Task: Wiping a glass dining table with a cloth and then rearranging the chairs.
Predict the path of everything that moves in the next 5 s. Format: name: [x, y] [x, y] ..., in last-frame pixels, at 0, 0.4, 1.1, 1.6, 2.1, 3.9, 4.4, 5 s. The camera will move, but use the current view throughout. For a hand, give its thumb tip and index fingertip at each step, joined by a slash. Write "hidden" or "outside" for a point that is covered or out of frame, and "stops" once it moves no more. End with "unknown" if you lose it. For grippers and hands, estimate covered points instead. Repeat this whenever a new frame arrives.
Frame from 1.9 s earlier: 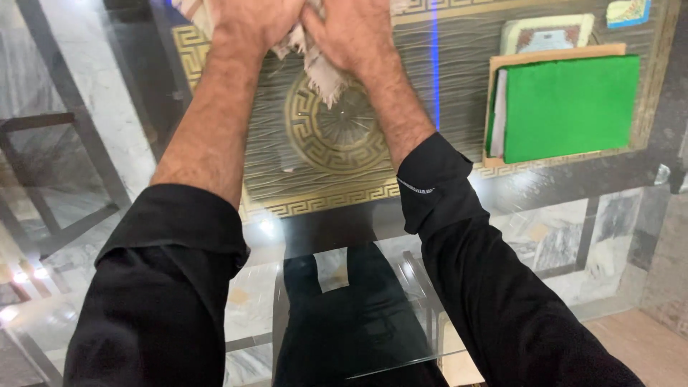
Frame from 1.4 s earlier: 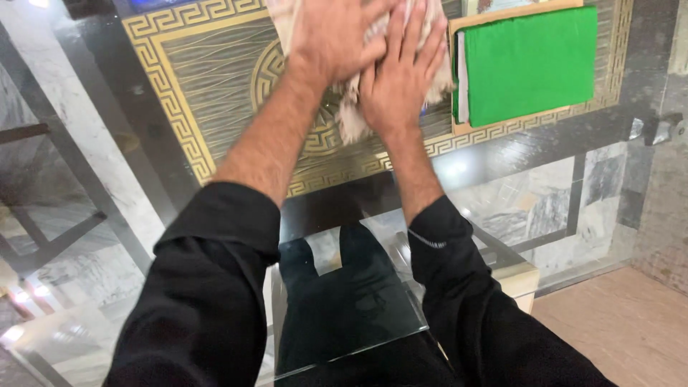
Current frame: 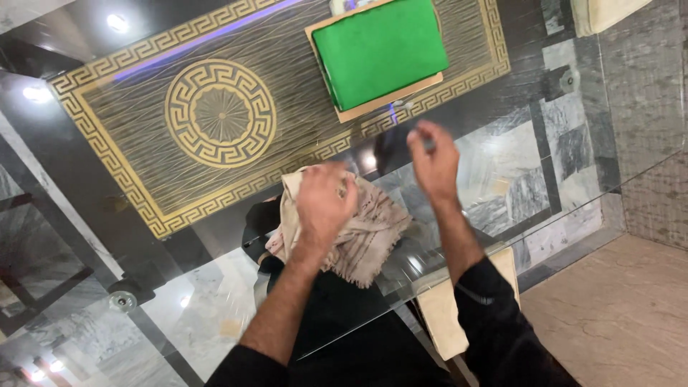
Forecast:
beige patterned cloth: [344, 224] [336, 225] [336, 225] [336, 225] [336, 225] [319, 36] [373, 28] [275, 38]
green book stack with tan folder: [378, 56] [376, 51] [349, 58] [180, 142] [170, 147] [154, 156] stops
left hand: [352, 181]/[344, 169] [339, 94]/[314, 86] [308, 82]/[301, 81] [140, 186]/[133, 175] [122, 187]/[115, 177] [313, 13]/outside [376, 21]/outside [265, 22]/outside
right hand: [412, 136]/[419, 127] [427, 50]/[438, 49] [396, 58]/[403, 64] [232, 134]/[256, 125] [214, 159]/[241, 139] [314, 38]/[319, 2] [368, 27]/outside [268, 34]/[256, 6]

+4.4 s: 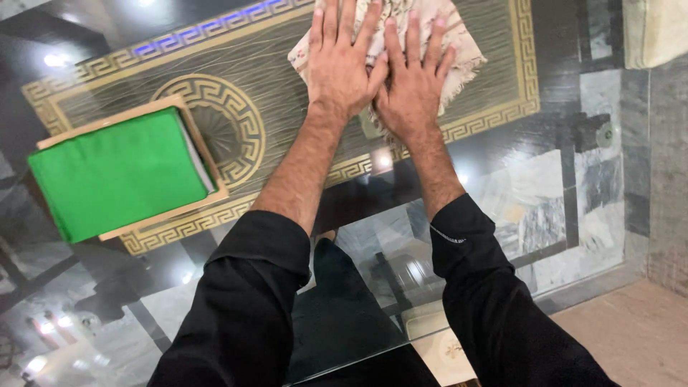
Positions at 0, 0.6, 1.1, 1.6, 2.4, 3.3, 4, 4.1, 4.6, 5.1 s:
beige patterned cloth: [385, 54] [271, 56] [317, 160] [292, 318] [424, 288] [397, 177] [295, 302] [271, 297] [189, 250] [311, 227]
left hand: [384, 55]/outside [256, 45]/[215, 13] [319, 185]/[291, 151] [299, 347]/[272, 331] [435, 334]/[429, 308] [412, 208]/[394, 180] [310, 328]/[274, 326] [290, 323]/[251, 321] [200, 283]/[159, 273] [319, 258]/[286, 242]
right hand: [375, 59]/[389, 16] [256, 61]/[244, 28] [317, 194]/[310, 166] [302, 358]/[288, 341] [429, 337]/[432, 313] [409, 219]/[404, 185] [320, 340]/[292, 331] [298, 335]/[266, 324] [209, 291]/[178, 278] [324, 271]/[303, 251]

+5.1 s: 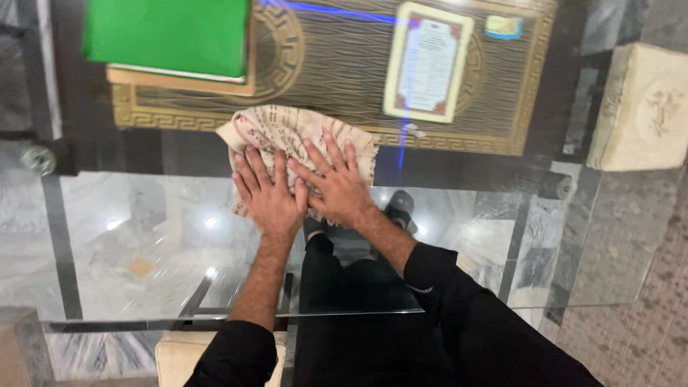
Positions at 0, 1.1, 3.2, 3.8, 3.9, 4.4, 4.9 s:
beige patterned cloth: [299, 156] [586, 122] outside [391, 66] [411, 93] [557, 116] [667, 187]
left hand: [299, 177]/[276, 148] [586, 126]/[600, 90] outside [398, 90]/[371, 61] [416, 112]/[391, 86] [548, 133]/[546, 102] [667, 201]/outside
right hand: [300, 188]/[289, 159] [566, 139]/[590, 109] outside [402, 108]/[390, 72] [419, 128]/[411, 96] [545, 147]/[551, 116] [635, 208]/[667, 185]

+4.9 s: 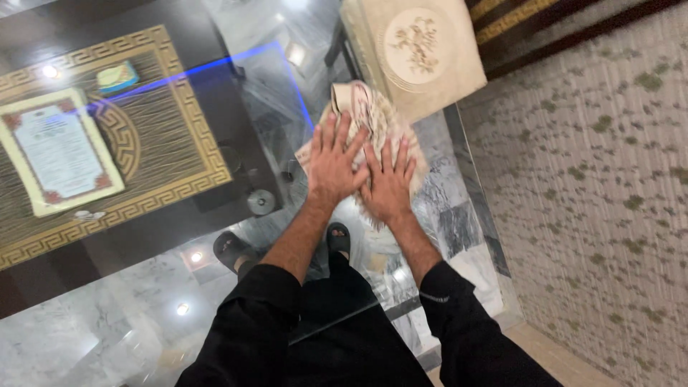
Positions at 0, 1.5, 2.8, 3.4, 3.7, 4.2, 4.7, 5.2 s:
beige patterned cloth: [363, 148] [290, 350] outside outside outside outside outside outside
left hand: [365, 164]/[364, 126] [297, 369]/[273, 341] outside outside outside outside outside outside
right hand: [359, 180]/[368, 144] [306, 340]/[287, 318] outside outside outside outside outside outside

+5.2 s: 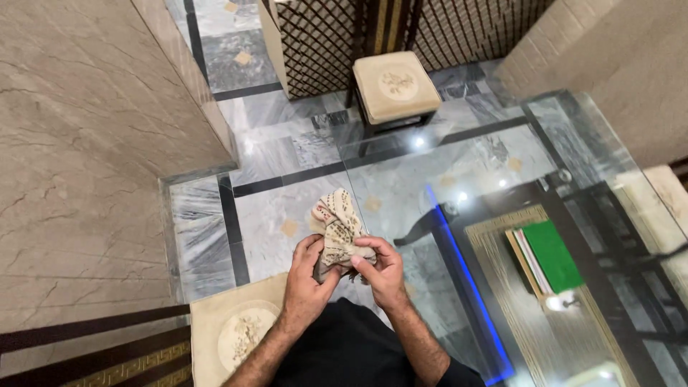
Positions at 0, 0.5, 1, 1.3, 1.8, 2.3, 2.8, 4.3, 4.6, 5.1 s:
beige patterned cloth: [340, 230] [304, 185] [301, 117] [294, 110] [274, 61] [277, 21] outside stops
left hand: [337, 269]/[327, 238] [291, 178]/[291, 164] [278, 73]/[277, 59] [262, 56]/[254, 55] outside outside outside outside outside outside
right hand: [355, 260]/[358, 244] [313, 172]/[314, 157] [300, 75]/[305, 57] [287, 55]/[291, 37] [250, 6]/outside outside outside outside outside outside

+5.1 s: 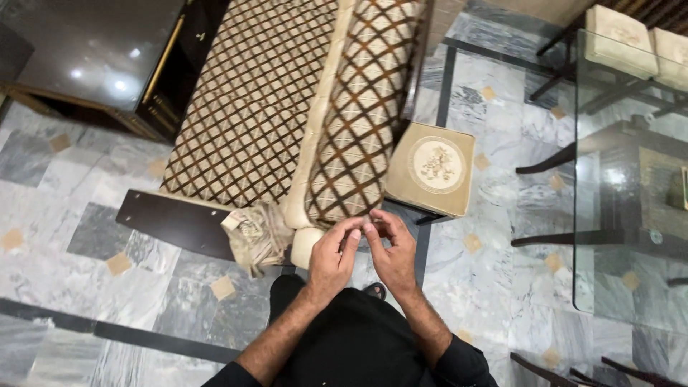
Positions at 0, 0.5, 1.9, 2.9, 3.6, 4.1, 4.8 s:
left hand: [357, 232]/[358, 219] [476, 243]/[477, 236] outside outside outside outside outside
right hand: [369, 227]/[374, 212] [474, 243]/[481, 228] outside outside outside outside outside

